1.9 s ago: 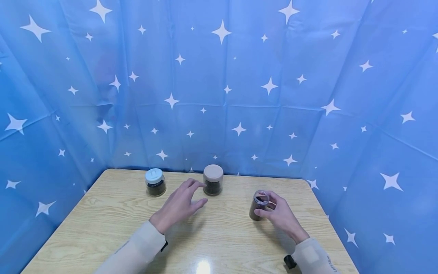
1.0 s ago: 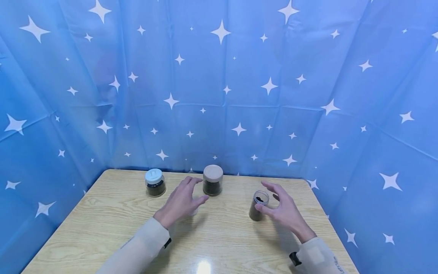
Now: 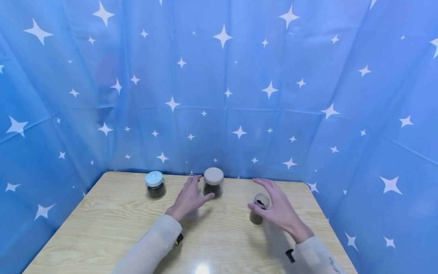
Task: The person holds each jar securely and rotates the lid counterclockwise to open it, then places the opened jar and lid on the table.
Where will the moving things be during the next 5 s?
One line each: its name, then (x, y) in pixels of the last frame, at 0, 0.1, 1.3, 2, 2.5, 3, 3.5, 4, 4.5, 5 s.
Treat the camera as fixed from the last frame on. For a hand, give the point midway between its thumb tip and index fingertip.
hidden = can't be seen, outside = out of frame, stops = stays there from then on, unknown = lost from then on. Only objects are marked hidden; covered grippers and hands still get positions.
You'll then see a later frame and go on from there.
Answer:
wide clear jar with dark contents: (214, 189) (214, 189) (213, 188) (213, 188) (213, 189) (213, 191) (214, 193) (217, 194) (218, 199) (220, 203)
wide beige jar lid: (214, 174) (214, 174) (214, 175) (214, 175) (214, 177) (213, 179) (214, 181) (217, 182) (219, 186) (220, 191)
left hand: (212, 185) (213, 184) (216, 184) (218, 183) (219, 184) (220, 187) (221, 189) (225, 190) (226, 193) (227, 200)
right hand: (256, 192) (255, 192) (245, 190) (240, 190) (237, 189) (234, 189) (230, 189) (228, 188) (223, 188) (220, 193)

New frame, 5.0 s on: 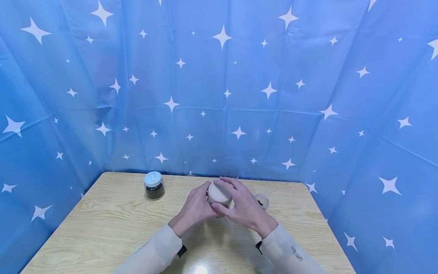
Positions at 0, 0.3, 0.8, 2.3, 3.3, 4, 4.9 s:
wide clear jar with dark contents: (219, 204) (220, 206) (221, 207) (222, 212) stops
wide beige jar lid: (220, 192) (221, 194) (222, 195) (224, 200) (225, 203) stops
left hand: (226, 200) (227, 203) (229, 204) (231, 210) (233, 213) (236, 214) (235, 210)
right hand: (219, 193) (219, 195) (219, 195) (220, 202) (221, 207) (224, 209) (224, 204)

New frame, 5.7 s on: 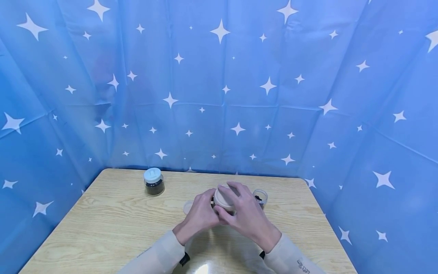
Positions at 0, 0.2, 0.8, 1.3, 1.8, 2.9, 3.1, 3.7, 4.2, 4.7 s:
right hand: (222, 198) (222, 198) (223, 201) (226, 204) (227, 206) (224, 200) (223, 199) (224, 199) (226, 202) (227, 204)

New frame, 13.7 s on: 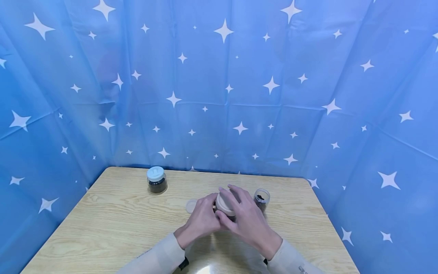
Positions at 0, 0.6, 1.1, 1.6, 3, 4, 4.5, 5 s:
wide beige jar lid: (228, 202) (228, 203) (229, 204) (230, 205) (249, 205) (254, 227) (253, 232) (254, 232)
right hand: (223, 201) (224, 203) (227, 206) (229, 208) (246, 205) (254, 231) (253, 235) (252, 237)

